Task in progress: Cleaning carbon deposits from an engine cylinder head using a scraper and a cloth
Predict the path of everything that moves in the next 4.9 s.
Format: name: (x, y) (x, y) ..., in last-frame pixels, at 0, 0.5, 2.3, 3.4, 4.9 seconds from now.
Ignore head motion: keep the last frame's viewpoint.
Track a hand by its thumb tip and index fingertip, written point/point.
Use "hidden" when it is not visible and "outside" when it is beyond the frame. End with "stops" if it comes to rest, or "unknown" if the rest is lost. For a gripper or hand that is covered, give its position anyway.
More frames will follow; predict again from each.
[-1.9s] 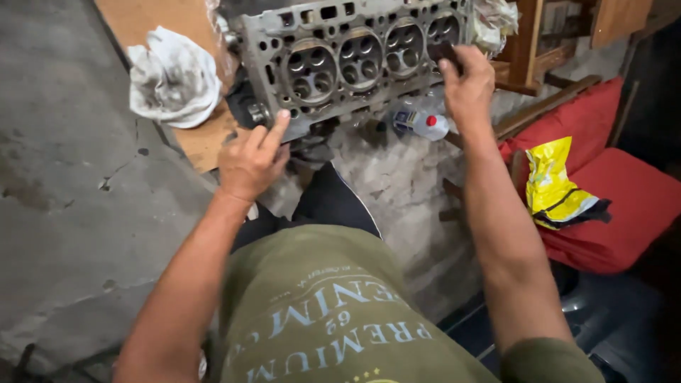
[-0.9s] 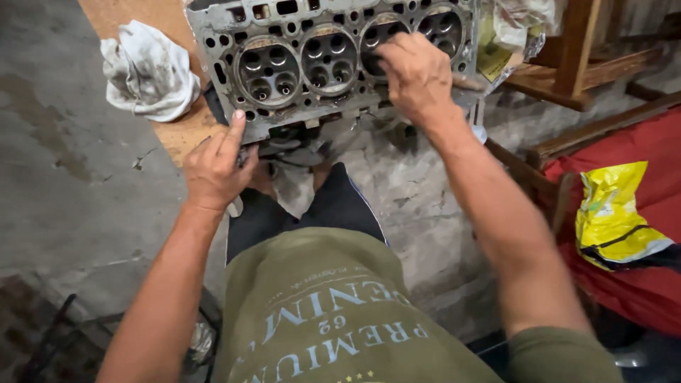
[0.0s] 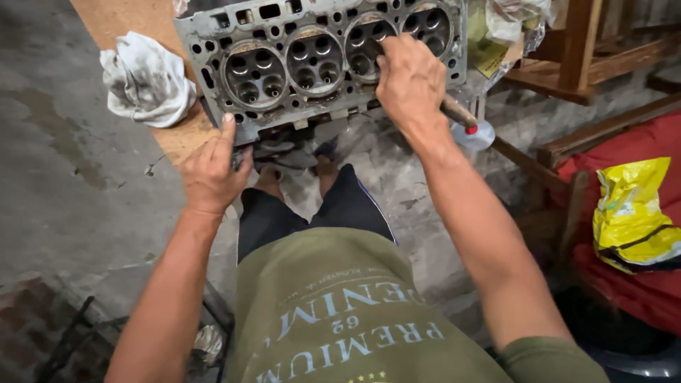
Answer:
wooden-handled scraper: (436, 94) (422, 106) hidden (454, 63) (482, 64)
gray cloth: (272, 157) (265, 166) (256, 156) (246, 154) (361, 136)
left hand: (245, 145)/(229, 117) (245, 143)/(229, 116) (241, 143)/(226, 117) (236, 143)/(223, 117) (363, 113)/(361, 98)
right hand: (388, 56)/(388, 59) (372, 61)/(375, 62) unknown

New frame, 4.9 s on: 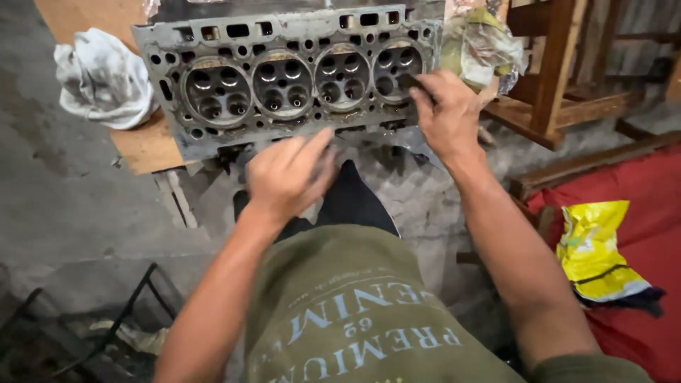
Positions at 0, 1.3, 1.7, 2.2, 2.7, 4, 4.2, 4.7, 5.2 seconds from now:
wooden-handled scraper: (449, 109) (438, 118) (441, 121) (426, 117) (423, 119) (450, 112) (459, 95) (454, 98) (449, 100)
gray cloth: (319, 170) (339, 127) (341, 126) (338, 126) (338, 129) (338, 124) stops
left hand: (324, 147)/(322, 133) (352, 108)/(341, 93) (350, 112)/(342, 98) (348, 113)/(342, 99) (347, 115)/(340, 102) (343, 106)/(336, 104) (340, 106)/(335, 104) (338, 107)/(328, 114) (347, 104)/(342, 97)
right hand: (411, 88)/(414, 80) (411, 103)/(406, 98) (413, 130)/(409, 100) (397, 121)/(399, 90) (394, 116)/(398, 87) (433, 103)/(437, 88) (441, 84)/(440, 88) (427, 80)/(427, 90) (428, 83)/(430, 77)

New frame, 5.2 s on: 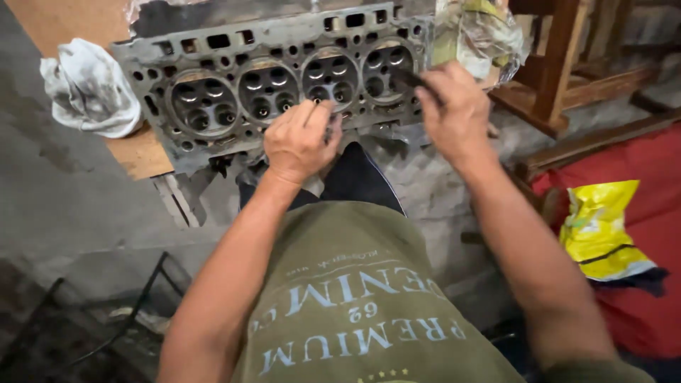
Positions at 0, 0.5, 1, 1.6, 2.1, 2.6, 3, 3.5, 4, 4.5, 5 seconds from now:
wooden-handled scraper: (443, 102) (426, 102) (430, 93) (435, 90) (422, 107) (443, 91) (441, 90) (437, 100) (431, 94) (424, 92) (433, 95)
gray cloth: (331, 131) (332, 129) (333, 125) (333, 126) (333, 132) (334, 129) (335, 128) (332, 128) (333, 131) (331, 131) (265, 173)
left hand: (336, 112)/(330, 105) (340, 111)/(333, 107) (340, 110)/(332, 107) (342, 110)/(333, 109) (340, 111)/(330, 111) (340, 113)/(333, 111) (340, 112)/(332, 112) (340, 112)/(331, 109) (339, 114)/(330, 110) (338, 113)/(330, 110) (330, 139)/(317, 147)
right hand: (420, 85)/(422, 79) (397, 83)/(390, 84) (378, 71)/(384, 71) (393, 77)/(391, 86) (382, 62)/(387, 57) (399, 76)/(388, 86) (397, 76)/(393, 88) (385, 78)/(393, 87) (382, 73)/(385, 76) (379, 66)/(380, 70) (391, 85)/(405, 93)

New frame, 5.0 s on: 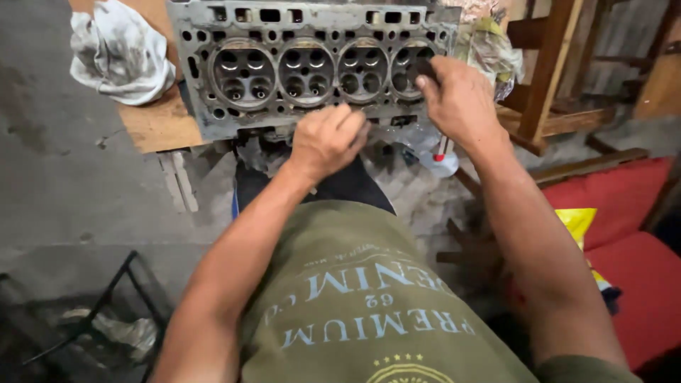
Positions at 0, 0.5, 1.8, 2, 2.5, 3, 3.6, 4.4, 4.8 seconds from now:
wooden-handled scraper: (452, 94) (440, 96) outside outside outside hidden hidden hidden hidden
gray cloth: (301, 143) (225, 179) (251, 228) (257, 231) (208, 208) (166, 189) (253, 183) (295, 179) (298, 172)
left hand: (365, 118)/(352, 125) (248, 175)/(234, 170) (303, 280)/(301, 260) (275, 303)/(275, 281) (153, 203)/(144, 185) (97, 182)/(108, 142) (233, 190)/(215, 142) (258, 190)/(238, 193) (261, 169)/(258, 141)
right hand: (421, 79)/(433, 87) (396, 89)/(408, 83) (327, 200)/(307, 127) (293, 199)/(271, 186) (275, 240)/(268, 202) (272, 224)/(277, 216) (298, 205)/(292, 188) (350, 202)/(349, 195) (342, 188)/(343, 187)

